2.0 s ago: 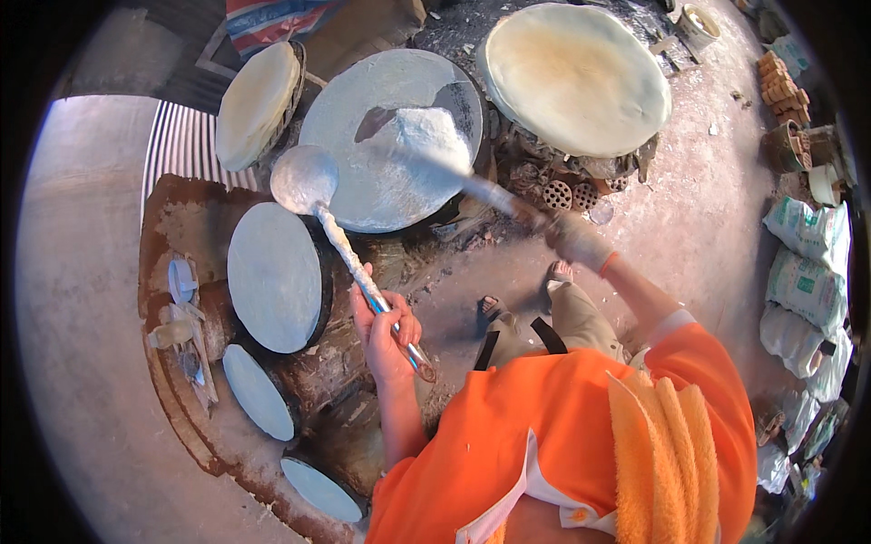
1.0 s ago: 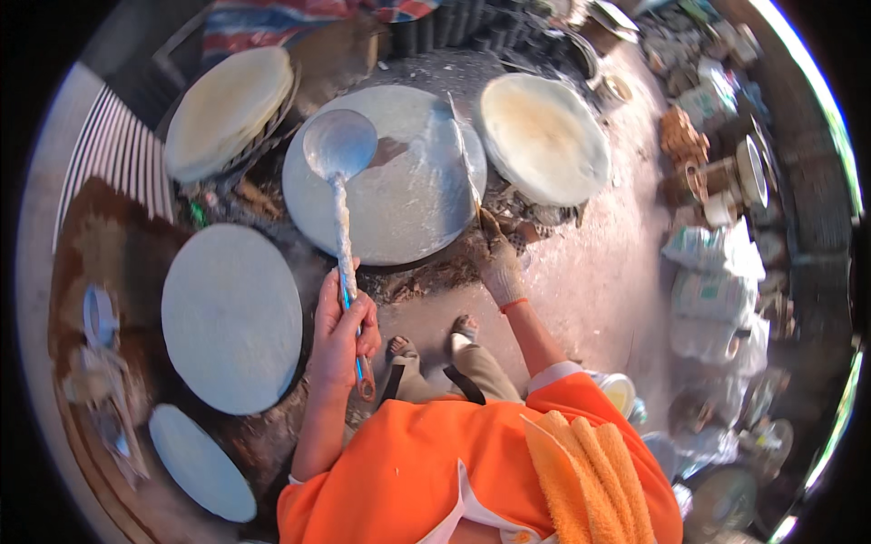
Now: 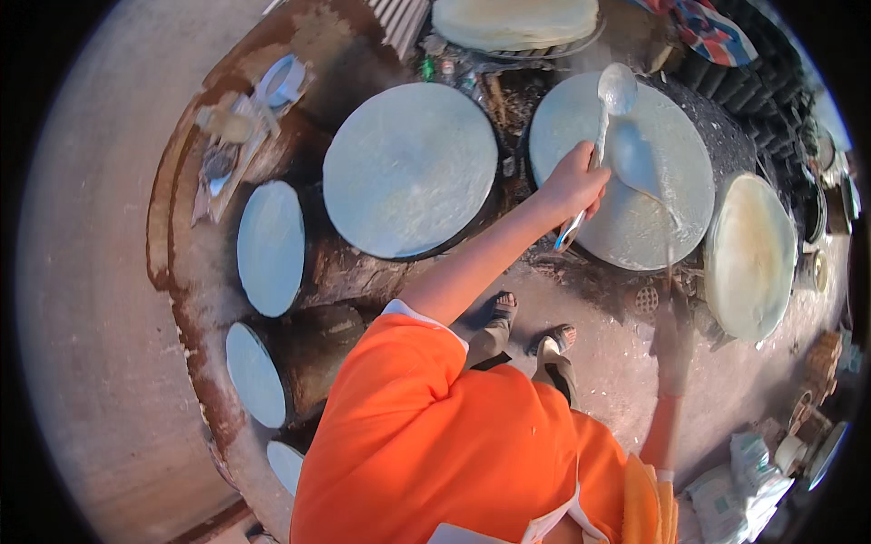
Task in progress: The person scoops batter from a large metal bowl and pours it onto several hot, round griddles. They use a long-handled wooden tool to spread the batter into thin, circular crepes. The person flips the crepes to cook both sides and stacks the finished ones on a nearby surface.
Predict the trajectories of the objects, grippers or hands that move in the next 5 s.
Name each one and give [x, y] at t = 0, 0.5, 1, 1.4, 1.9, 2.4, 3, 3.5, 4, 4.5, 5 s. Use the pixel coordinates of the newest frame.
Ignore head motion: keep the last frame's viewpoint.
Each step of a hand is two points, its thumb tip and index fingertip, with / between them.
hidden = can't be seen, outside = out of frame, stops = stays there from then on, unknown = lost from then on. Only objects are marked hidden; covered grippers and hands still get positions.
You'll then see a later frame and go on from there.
metal ladle: [600, 143] [571, 214] [593, 175] [523, 241] [348, 515] outside outside [506, 543] stops
long wooden-handled spatula: [671, 245] [618, 216] [659, 188] [573, 223] [436, 279] [306, 368] [308, 386] [337, 527] outside outside outside
left hand: [605, 175]/[600, 166] [563, 234]/[562, 233] [565, 194]/[586, 194] [530, 251]/[536, 256] [387, 511]/[381, 493] outside [517, 533]/[515, 523] outside outside outside [621, 453]/[645, 463]
right hand: [661, 295]/[665, 279] [596, 273]/[592, 280] [657, 254]/[665, 230] [641, 286]/[647, 272] [454, 301]/[449, 293] [343, 377]/[342, 368] [345, 397]/[344, 389] [345, 512]/[355, 512] outside outside outside

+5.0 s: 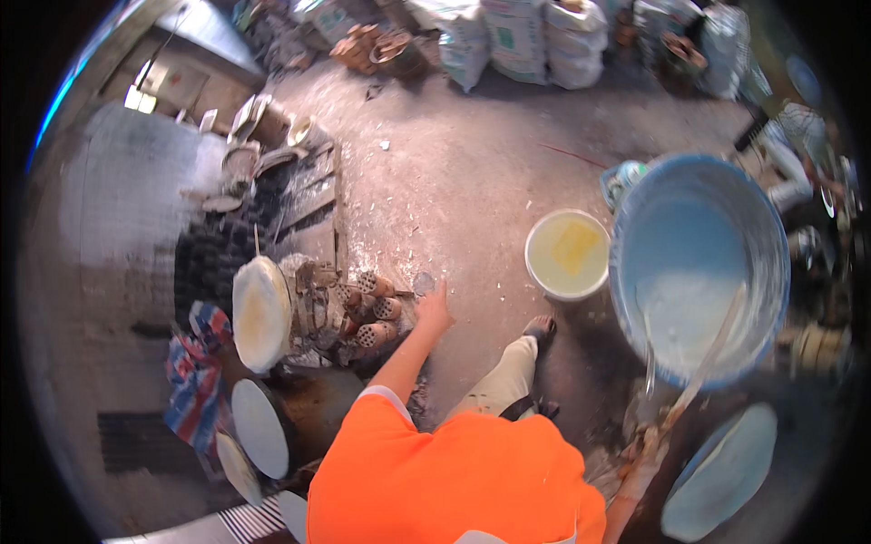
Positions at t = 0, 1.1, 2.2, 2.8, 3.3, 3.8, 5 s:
metal ladle: [648, 347] [644, 334] [647, 325] [655, 334] [643, 331] [637, 330] [646, 336]
long wooden-handled spatula: [705, 367] [654, 325] [663, 323] [673, 323] [660, 318] [653, 321] [664, 325]
yellow plastic scraper: [573, 246] hidden [664, 240] [634, 233] [638, 244] [706, 166] [656, 197]
left hand: [448, 308]/[442, 270] [561, 249]/[550, 237] [631, 233]/[639, 231] [613, 227]/[621, 223] [605, 246]/[616, 246] [692, 156]/[693, 156] [654, 196]/[651, 193]
right hand: [651, 414]/[650, 414] [637, 375]/[643, 378] [631, 359]/[627, 364] [645, 370]/[643, 367] [629, 366]/[626, 373] [623, 370]/[622, 374] [650, 371]/[642, 378]

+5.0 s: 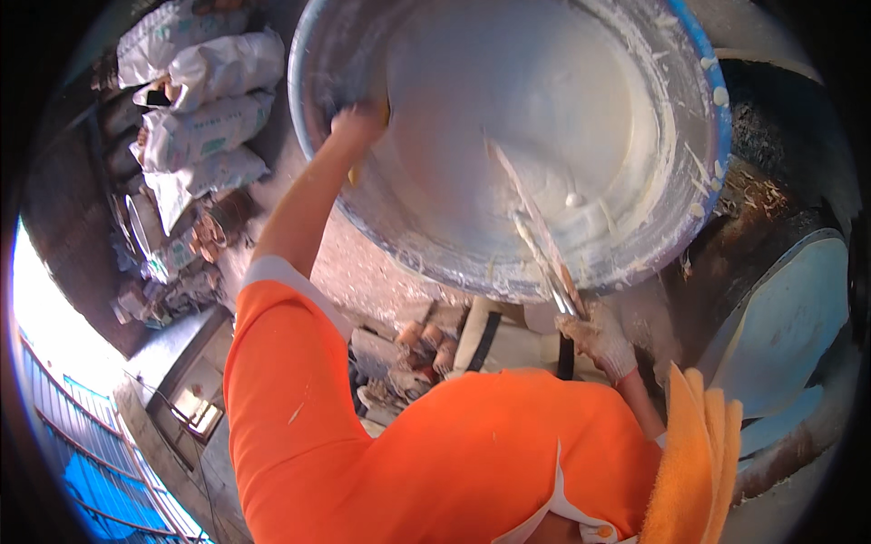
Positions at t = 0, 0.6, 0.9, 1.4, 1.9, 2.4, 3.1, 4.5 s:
metal ladle: [538, 254] [545, 250] [546, 242] [530, 235] [493, 214] [539, 249] [533, 243] [527, 248]
long wooden-handled spatula: [539, 228] [547, 215] [558, 214] [544, 197] [498, 180] [547, 208] [521, 228] [482, 235]
yellow plastic scraper: [370, 136] [359, 198] [456, 234] [599, 237] [644, 75] [463, 299] [425, 235] [372, 79]
left hand: [377, 120]/[374, 116] [366, 182]/[359, 184] [460, 228]/[460, 230] [587, 216]/[592, 221] [626, 84]/[639, 79] [450, 285]/[456, 284] [414, 232]/[411, 233] [376, 86]/[369, 88]
right hand: [559, 320]/[566, 321] [567, 308]/[569, 303] [572, 308]/[575, 303] [569, 271]/[559, 271] [545, 230]/[519, 243] [571, 301]/[580, 294] [558, 318]/[559, 314] [543, 319]/[543, 309]

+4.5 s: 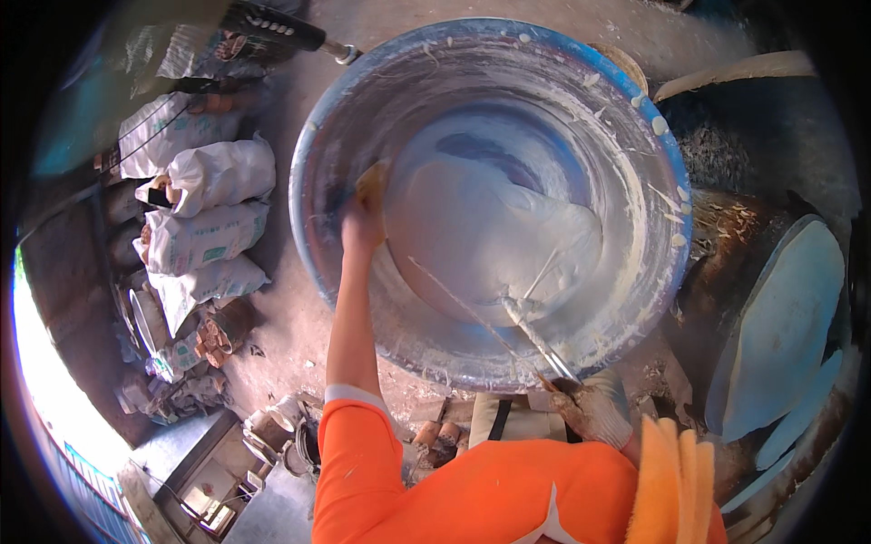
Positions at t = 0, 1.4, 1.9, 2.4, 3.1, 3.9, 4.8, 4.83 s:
long wooden-handled spatula: [490, 330] [569, 317] [586, 267] [547, 297] [543, 314] [549, 396] [668, 473] [675, 475]
yellow plastic scraper: [370, 188] [377, 229] [425, 140] [459, 247] [403, 247] [424, 350] stops
large round crepe with brown spots: [783, 326] [783, 326] [783, 326] [783, 326] [783, 326] [783, 326] [765, 314] [765, 313]
left hand: [375, 195]/[368, 197] [376, 246]/[371, 243] [428, 146]/[429, 143] [459, 245]/[468, 237] [394, 276]/[393, 269] [409, 364]/[401, 347] [666, 477]/[680, 449] [672, 479]/[686, 451]
right hand: [557, 397]/[555, 388] [597, 393]/[588, 413] [612, 372]/[600, 382] [577, 404]/[570, 389] [575, 397]/[562, 391] [556, 447]/[559, 416] [792, 374]/[789, 364] [792, 373]/[788, 363]

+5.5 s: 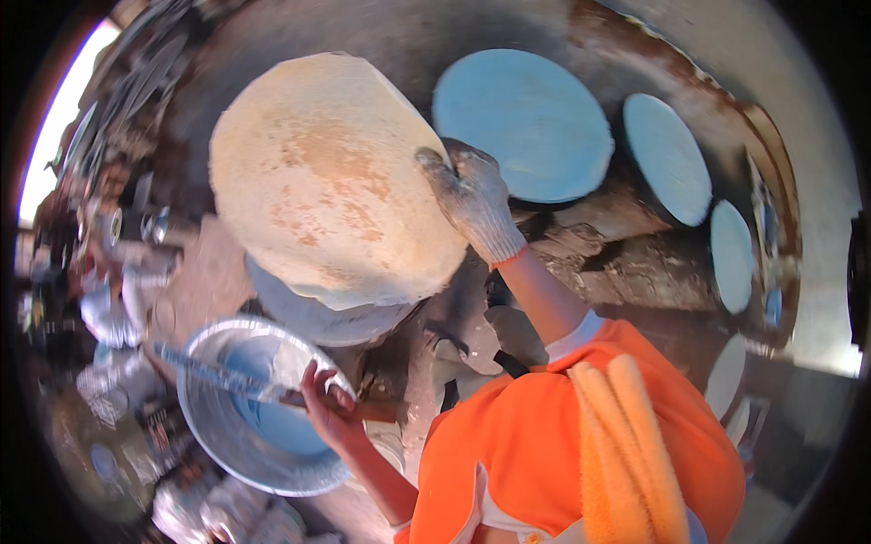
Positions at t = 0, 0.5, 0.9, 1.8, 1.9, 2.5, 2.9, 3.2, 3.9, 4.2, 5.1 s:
long wooden-handled spatula: [265, 390] [351, 266] [407, 217] [443, 179] [446, 184] [424, 203] [437, 177] [515, 142] [664, 169] [714, 222] [744, 301]
large round crepe with brown spots: [338, 180] [503, 134] [509, 128] [497, 129] [499, 131] [502, 65] [558, 22] [677, 65] [768, 202] [807, 346] hidden
large round pale crepe: [524, 122] [524, 122] [524, 122] [531, 127] [534, 127] [525, 62] [578, 26] [700, 74] [788, 223] [811, 348] hidden
left hand: [301, 385]/[311, 362] [405, 283]/[417, 265] [442, 236]/[461, 228] [484, 206]/[496, 203] [486, 208]/[498, 206] [465, 220]/[480, 215] [466, 203]/[486, 198] [529, 171]/[546, 175] [666, 195]/[659, 201] [710, 244]/[703, 250] [737, 313]/[727, 318]
right hand: [423, 159]/[437, 153] [581, 121]/[587, 129] [596, 169]/[613, 159] [587, 175]/[575, 167] [587, 167]/[577, 163] [605, 57]/[599, 49] outside [752, 99]/[754, 90] [798, 253]/[803, 249] [813, 399]/[814, 400] [690, 455]/[696, 454]

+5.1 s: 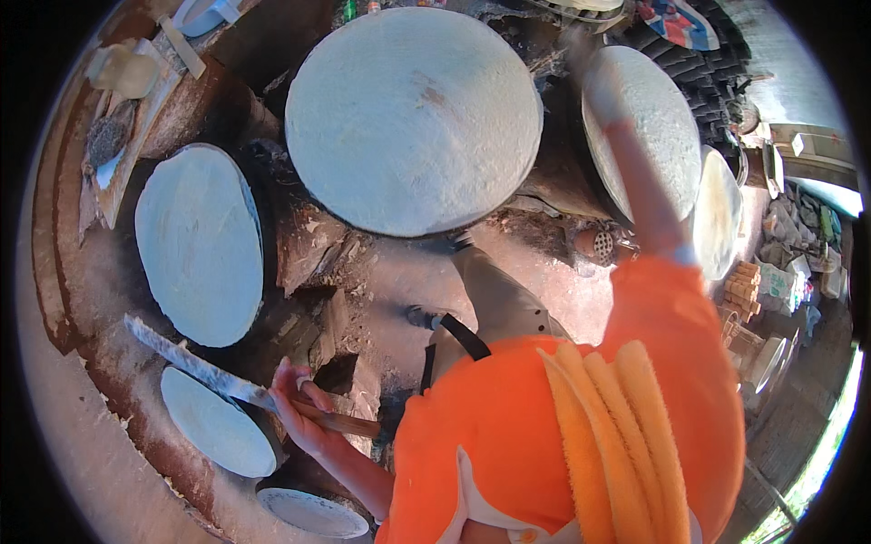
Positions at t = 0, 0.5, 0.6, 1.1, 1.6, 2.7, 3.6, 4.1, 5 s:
long wooden-handled spatula: [242, 389] [263, 457] [288, 475] [266, 457] [229, 367] [242, 389] [263, 409] [315, 506] [299, 496]
left hand: [269, 394]/[283, 363] [288, 455]/[294, 434] [309, 471]/[311, 451] [283, 458]/[274, 438] [315, 473]/[315, 450] [332, 480]/[325, 468] [335, 473]/[332, 460] [316, 490]/[310, 477] [305, 481]/[301, 464]
right hand: [581, 56]/[579, 37] [525, 151]/[520, 148] [460, 208]/[459, 211] [315, 471]/[309, 462] [277, 359]/[263, 354] [294, 397]/[280, 387] [319, 415]/[307, 405] [301, 471]/[271, 472] [282, 269]/[298, 252]

